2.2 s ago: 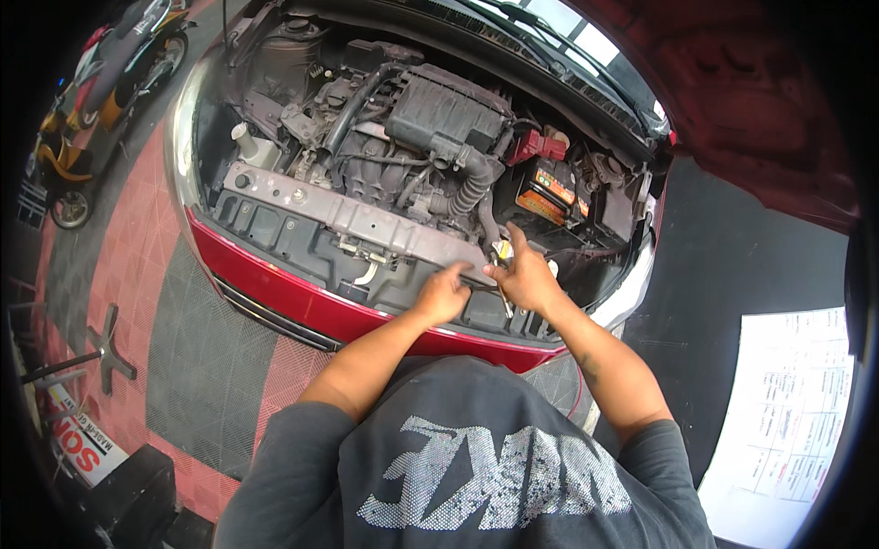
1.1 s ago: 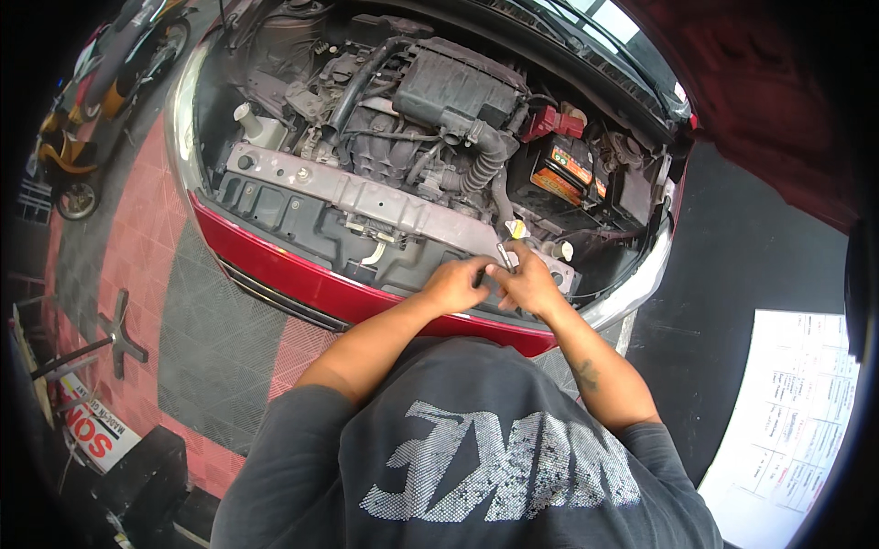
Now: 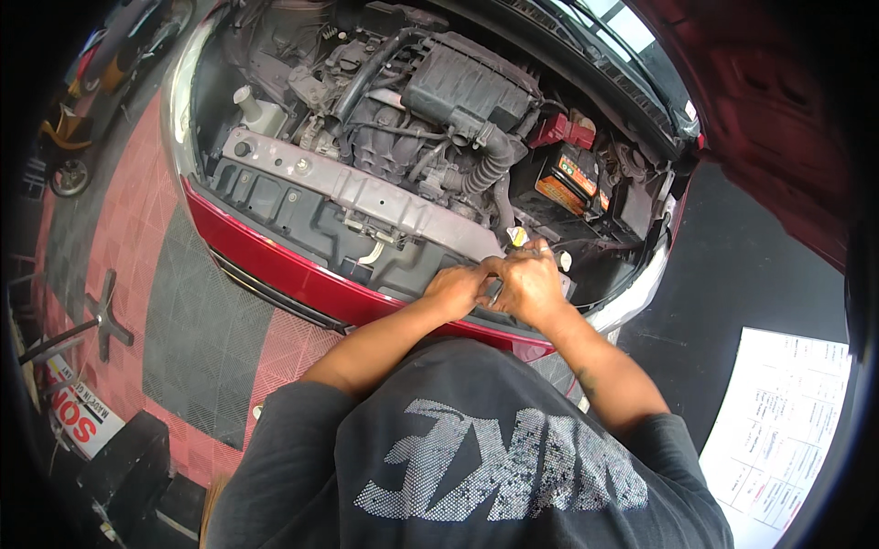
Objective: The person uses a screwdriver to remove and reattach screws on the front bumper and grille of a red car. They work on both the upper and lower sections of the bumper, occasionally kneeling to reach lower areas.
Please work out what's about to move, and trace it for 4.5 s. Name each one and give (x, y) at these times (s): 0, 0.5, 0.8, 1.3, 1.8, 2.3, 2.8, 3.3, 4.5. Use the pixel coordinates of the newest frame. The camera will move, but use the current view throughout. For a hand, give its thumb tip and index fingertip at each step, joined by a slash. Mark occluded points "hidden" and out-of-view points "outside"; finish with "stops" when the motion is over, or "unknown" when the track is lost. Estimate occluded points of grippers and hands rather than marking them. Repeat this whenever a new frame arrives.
metal T-handle socket wrench: (494, 284) (502, 295) (492, 300) (478, 282) (585, 300) (549, 305) (550, 300) (559, 290) (547, 318)
left hand: (484, 284)/(484, 276) (486, 280)/(484, 275) (485, 282)/(482, 278) (480, 286)/(483, 275) (427, 272)/(426, 263) (417, 268)/(412, 262) (517, 292)/(514, 282) (542, 308)/(543, 297) (542, 312)/(542, 303)
right hand: (491, 301)/(490, 271) (506, 306)/(499, 278) (499, 309)/(503, 286) (479, 287)/(495, 279) (588, 306)/(592, 303) (556, 311)/(561, 311) (557, 307)/(559, 303) (560, 296)/(551, 295) (565, 288)/(583, 271)

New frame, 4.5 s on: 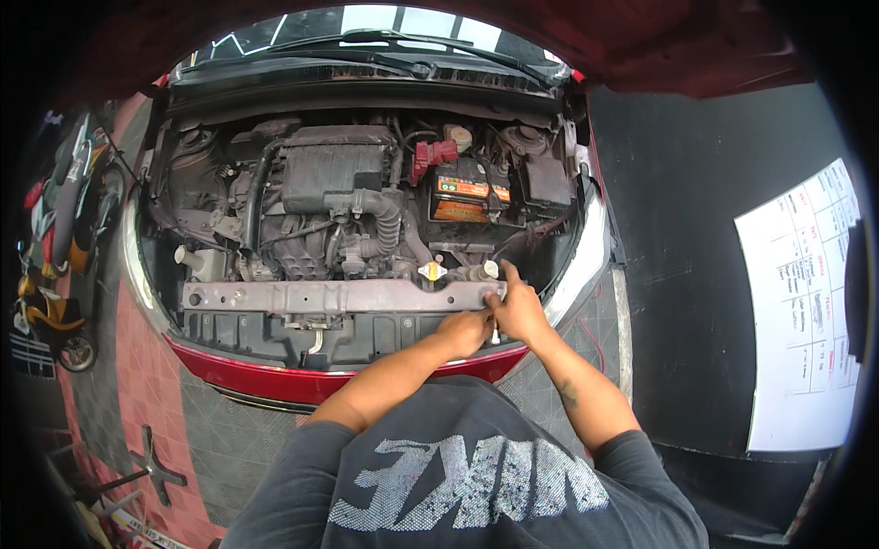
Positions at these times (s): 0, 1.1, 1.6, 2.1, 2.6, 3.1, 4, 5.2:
metal T-handle socket wrench: (494, 329) (494, 304) (500, 316) (502, 318) (484, 318) (487, 312) (491, 301) (485, 309)
left hand: (491, 325)/(491, 317) (498, 323)/(493, 318) (498, 321)/(495, 314) (498, 322)/(494, 318) (480, 317)/(475, 313) (465, 317)/(463, 310) (385, 318)/(382, 313) (329, 338)/(324, 332)
right hand: (488, 296)/(502, 271) (490, 314)/(506, 308) (504, 328)/(499, 296) (517, 336)/(502, 321) (493, 305)/(490, 289) (455, 306)/(476, 303) (490, 311)/(511, 314) (489, 287)/(485, 310)

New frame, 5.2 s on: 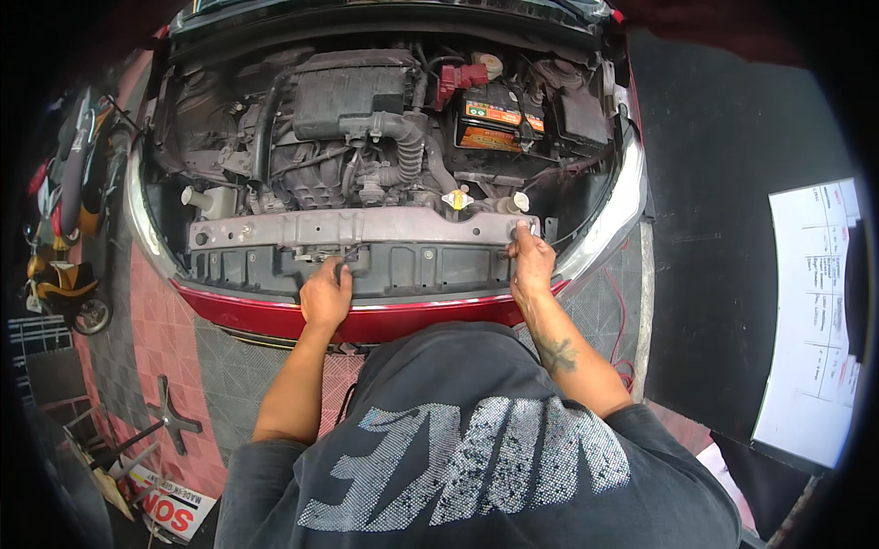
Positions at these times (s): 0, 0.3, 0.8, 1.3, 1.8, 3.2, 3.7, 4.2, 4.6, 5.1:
metal T-handle socket wrench: (516, 244) (533, 257) (542, 262) (544, 281) (541, 269) (530, 250) (563, 236) (536, 415) (458, 482) (429, 508)
left hand: (345, 269)/(340, 262) (348, 267)/(340, 257) (349, 268)/(340, 258) (349, 268)/(341, 259) (350, 269)/(341, 258) (345, 265)/(334, 252) (346, 263)/(336, 247) (298, 307)/(295, 295) (386, 431)/(394, 423) (405, 491)/(412, 478)
right hand: (521, 221)/(515, 245) (537, 224)/(535, 213) (554, 250)/(536, 217) (533, 273)/(538, 255) (523, 253)/(537, 249) (519, 231)/(530, 235) (570, 235)/(577, 232) (549, 425)/(535, 420) (480, 493)/(467, 487) (448, 518)/(437, 510)

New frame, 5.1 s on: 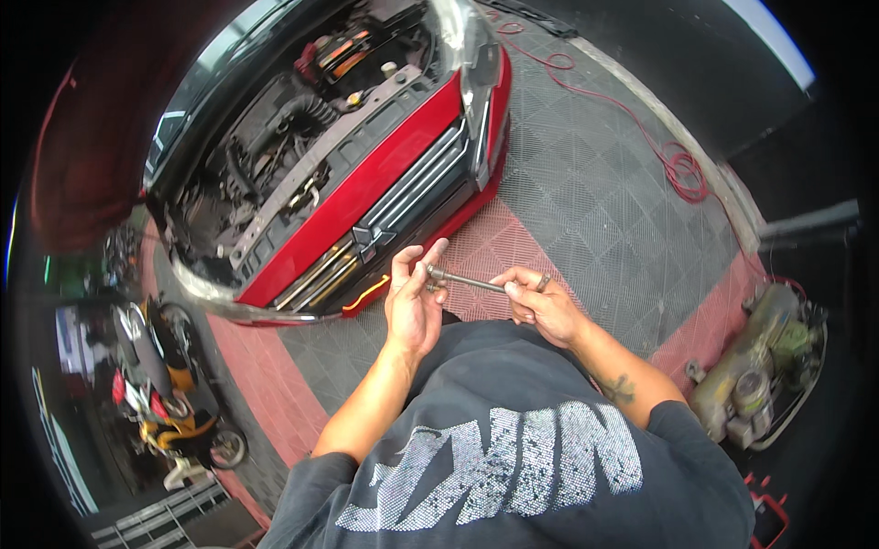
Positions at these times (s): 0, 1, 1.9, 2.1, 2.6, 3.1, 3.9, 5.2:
metal T-handle socket wrench: (472, 283) (342, 333) (360, 332) (362, 335) (414, 352) (475, 348) (527, 295) (462, 251)
left hand: (419, 264)/(418, 248) (315, 297)/(326, 264) (345, 287)/(359, 280) (347, 291)/(355, 290) (393, 306)/(393, 307) (402, 320)/(429, 308) (368, 303)/(374, 311) (397, 250)/(404, 250)
right hand: (506, 286)/(491, 287) (356, 355)/(352, 346) (364, 352)/(361, 341) (368, 355)/(364, 347) (424, 379)/(423, 361) (495, 365)/(482, 356) (527, 311)/(526, 301) (466, 259)/(462, 255)

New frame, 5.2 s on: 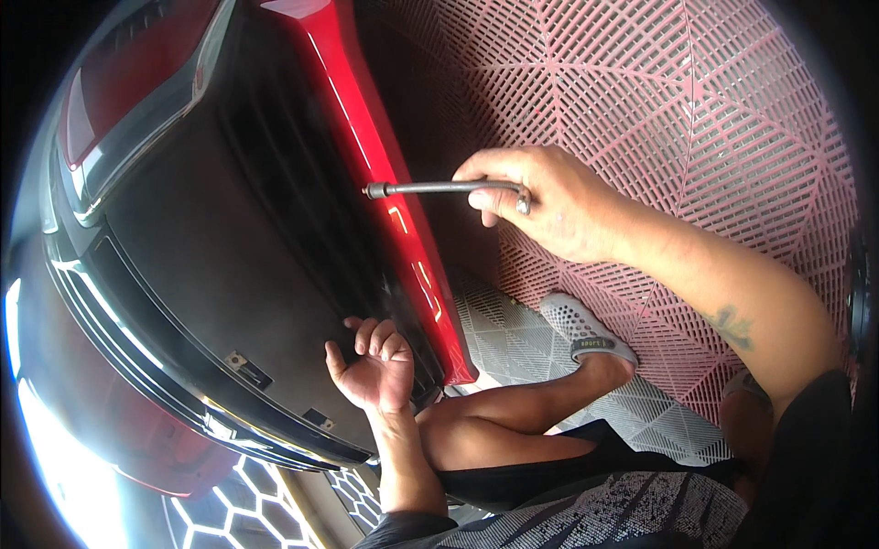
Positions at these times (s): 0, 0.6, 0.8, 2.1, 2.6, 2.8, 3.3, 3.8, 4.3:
metal T-handle socket wrench: (442, 187) (393, 168) (396, 163) (338, 115) (303, 152) (298, 205) (284, 223) (267, 129) (274, 168)
left hand: (325, 345)/(344, 324) (333, 308)/(337, 296) (337, 314)/(343, 298) (247, 251)/(264, 235) (257, 224)/(261, 212) (268, 223)/(263, 200) (279, 230)/(272, 197) (282, 191)/(285, 164) (277, 165)/(285, 141)
right hand: (474, 197)/(466, 190) (420, 177)/(416, 170) (426, 171)/(420, 163) (368, 119)/(361, 111) (328, 163)/(334, 157) (316, 179)/(325, 167) (304, 189)/(313, 184) (227, 142)/(303, 144) (255, 195)/(264, 120)

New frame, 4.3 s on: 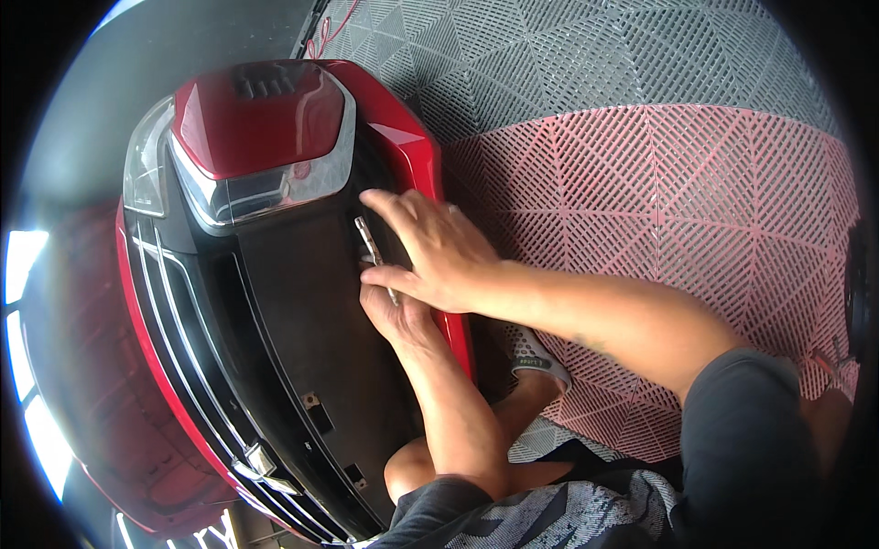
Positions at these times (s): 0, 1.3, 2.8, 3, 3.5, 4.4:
right hand: (373, 271)/(385, 220) (372, 255)/(387, 242) (367, 229)/(397, 260) (376, 233)/(417, 241) (364, 233)/(392, 188) (394, 267)/(353, 204)

